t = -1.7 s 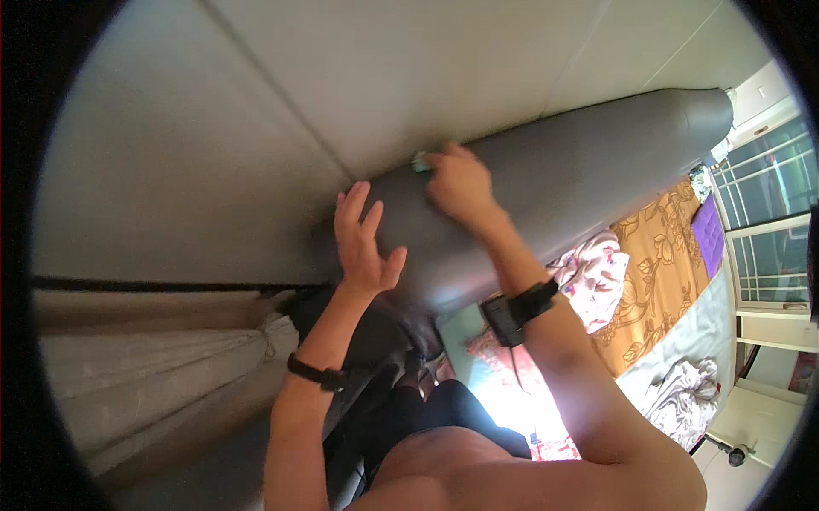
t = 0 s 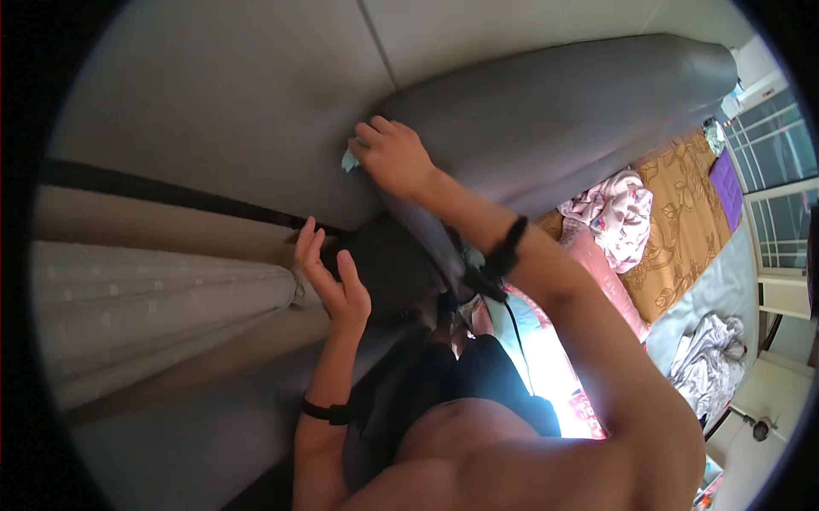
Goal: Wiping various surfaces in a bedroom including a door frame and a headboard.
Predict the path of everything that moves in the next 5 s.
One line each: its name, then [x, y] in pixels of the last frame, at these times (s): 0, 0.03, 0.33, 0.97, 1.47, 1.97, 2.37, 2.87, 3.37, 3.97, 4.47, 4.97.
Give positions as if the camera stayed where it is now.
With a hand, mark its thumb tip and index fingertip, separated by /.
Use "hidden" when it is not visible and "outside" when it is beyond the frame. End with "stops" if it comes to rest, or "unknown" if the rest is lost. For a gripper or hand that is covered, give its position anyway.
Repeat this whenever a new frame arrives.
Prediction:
small light blue cleaning cloth: [349, 160] [348, 159] [370, 201] [451, 283] [443, 297] [432, 279] [414, 238] [404, 324] [391, 306] [370, 288] [371, 238] hidden
left hand: [339, 250]/[318, 230] [340, 252]/[318, 232] [306, 292]/[286, 278] [347, 302]/[334, 290] [380, 304]/[369, 296] [387, 309]/[378, 300] [358, 312]/[352, 307] [344, 321]/[337, 317] [346, 309]/[340, 306] [325, 308]/[306, 303] [324, 303]/[298, 306] unknown
right hand: [374, 165]/[364, 152] [367, 155]/[363, 146] [389, 207]/[375, 192] [462, 284]/[452, 274] [446, 300]/[442, 293] [431, 286]/[434, 279] [413, 254]/[416, 243] [415, 311]/[409, 304] [399, 299]/[393, 294] [377, 298]/[373, 290] [377, 259]/[372, 249] [352, 314]/[349, 311]

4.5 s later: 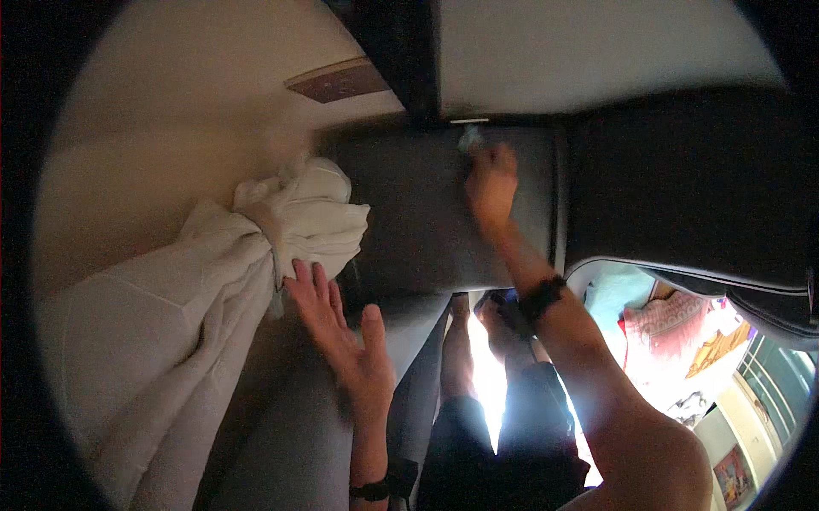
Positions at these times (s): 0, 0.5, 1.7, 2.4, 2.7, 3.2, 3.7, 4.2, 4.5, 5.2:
small light blue cleaning cloth: [471, 138] hidden [599, 420] [501, 506] outside outside outside outside outside outside
right hand: [464, 179]/[463, 157] [378, 256]/[373, 248] [599, 425]/[606, 412] [497, 508]/[504, 505] outside outside outside outside outside outside

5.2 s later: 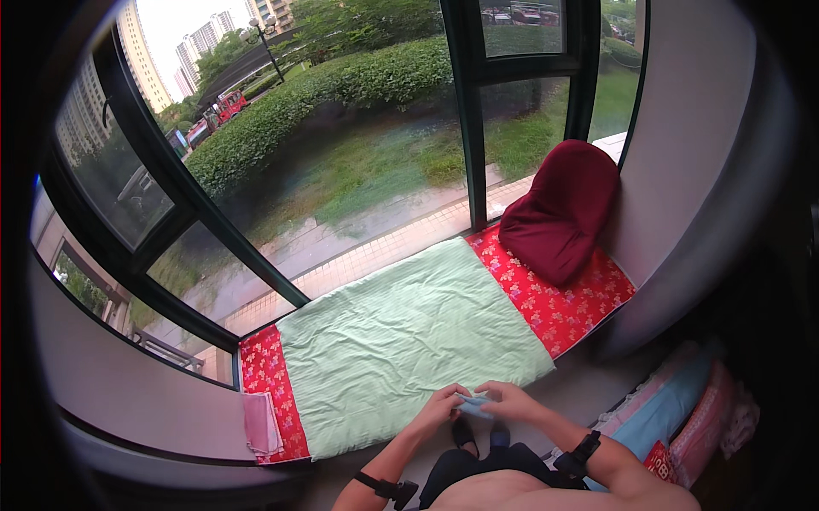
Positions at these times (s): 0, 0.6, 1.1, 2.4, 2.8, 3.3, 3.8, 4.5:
small light blue cleaning cloth: [475, 405] [399, 428] [316, 438] [235, 376] [239, 274] [185, 221] [185, 206] [144, 251]
left hand: [460, 398]/[469, 396] [383, 419]/[387, 416] [306, 437]/[307, 432] [229, 422]/[232, 415] [234, 454]/[236, 450] [230, 454]/[233, 450] [222, 456]/[225, 453] [209, 446]/[213, 444]
right hand: [482, 408]/[475, 391] [400, 437]/[404, 423] [317, 445]/[320, 433] [231, 372]/[235, 368] [234, 274]/[237, 268] [187, 218]/[181, 217] [186, 205]/[185, 203] [148, 252]/[141, 249]

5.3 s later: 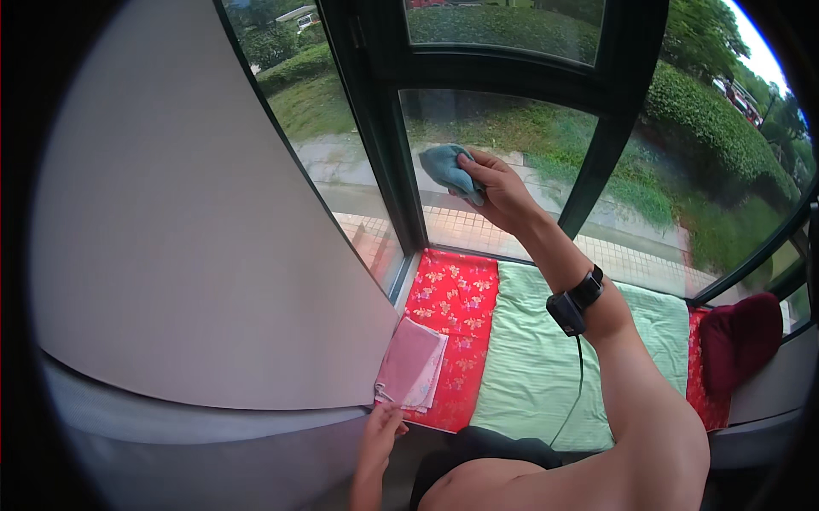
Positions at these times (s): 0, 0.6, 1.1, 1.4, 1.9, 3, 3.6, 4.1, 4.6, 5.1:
small light blue cleaning cloth: [449, 171] [511, 420] [530, 434] [533, 440] [529, 443] [500, 440] [490, 434] [485, 436] [496, 443] [540, 448]
left hand: [400, 410]/[402, 404] [503, 424]/[501, 410] [525, 434]/[524, 417] [524, 437]/[524, 423] [520, 436]/[518, 422] [494, 435]/[488, 426] [483, 430]/[485, 423] [476, 431]/[478, 425] [487, 446]/[484, 436] [535, 451]/[529, 447]
right hand: [467, 152]/[447, 154] [517, 408]/[506, 412] [533, 442]/[531, 416] [537, 444]/[537, 422] [537, 434]/[529, 422] [497, 447]/[504, 426] [488, 442]/[494, 425] [485, 445]/[487, 432] [499, 448]/[497, 436] [540, 450]/[532, 439]

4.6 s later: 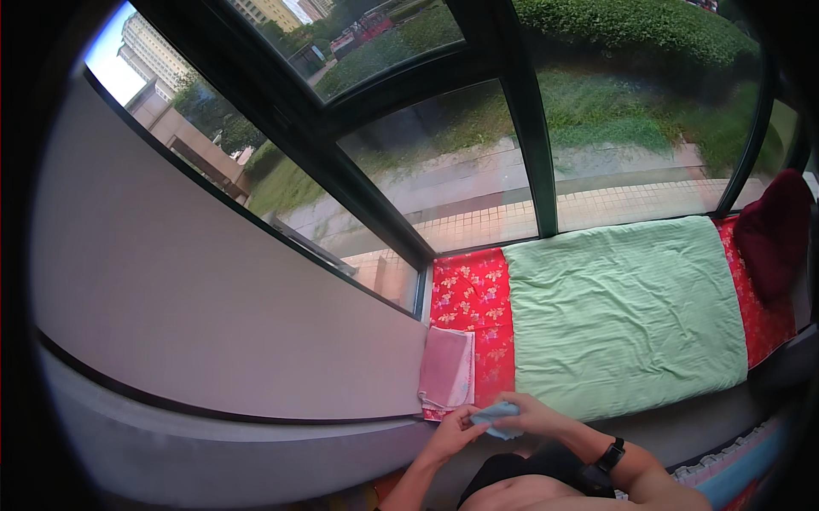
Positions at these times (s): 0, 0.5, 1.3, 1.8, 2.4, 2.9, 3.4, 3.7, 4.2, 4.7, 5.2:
small light blue cleaning cloth: [496, 418] [549, 416] [570, 403] [575, 409] [680, 410] hidden hidden hidden hidden hidden hidden
left hand: [489, 422]/[487, 413] [542, 420]/[537, 417] [558, 408]/[554, 401] [551, 406]/[554, 394] [624, 413]/[626, 404] [738, 406]/[736, 401] [726, 432]/[722, 429] [804, 341]/[798, 339] unknown
right hand: [496, 421]/[494, 410] [549, 418]/[539, 409] [571, 405]/[563, 396] [577, 412]/[571, 396] [682, 417]/[683, 400] unknown

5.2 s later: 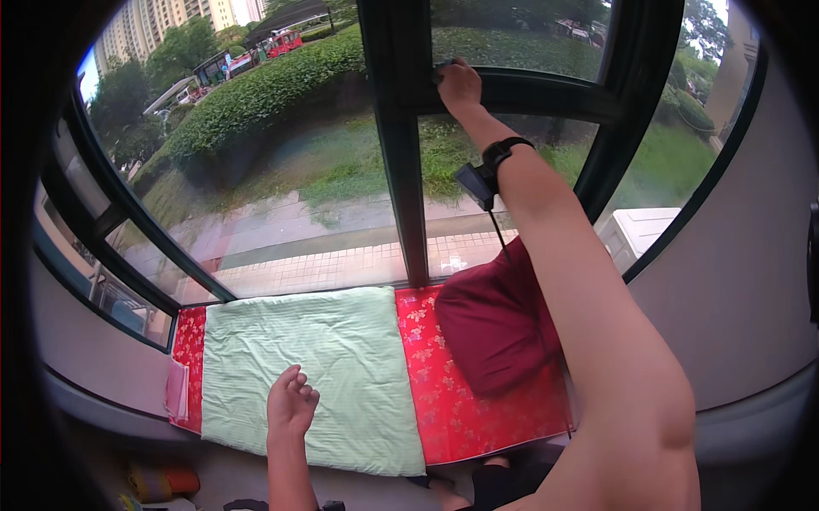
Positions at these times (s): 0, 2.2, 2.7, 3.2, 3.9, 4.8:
small light blue cleaning cloth: [442, 72] [515, 86] [452, 78] [605, 92] [523, 371] outside
left hand: [299, 361]/[300, 360] [335, 373]/[334, 372] [366, 346]/[365, 345] [405, 330]/[401, 330] [465, 410]/[472, 392] outside
right hand: [447, 71]/[447, 70] [518, 88]/[513, 81] [459, 91]/[457, 91] [605, 100]/[604, 101] [547, 353]/[541, 344] outside

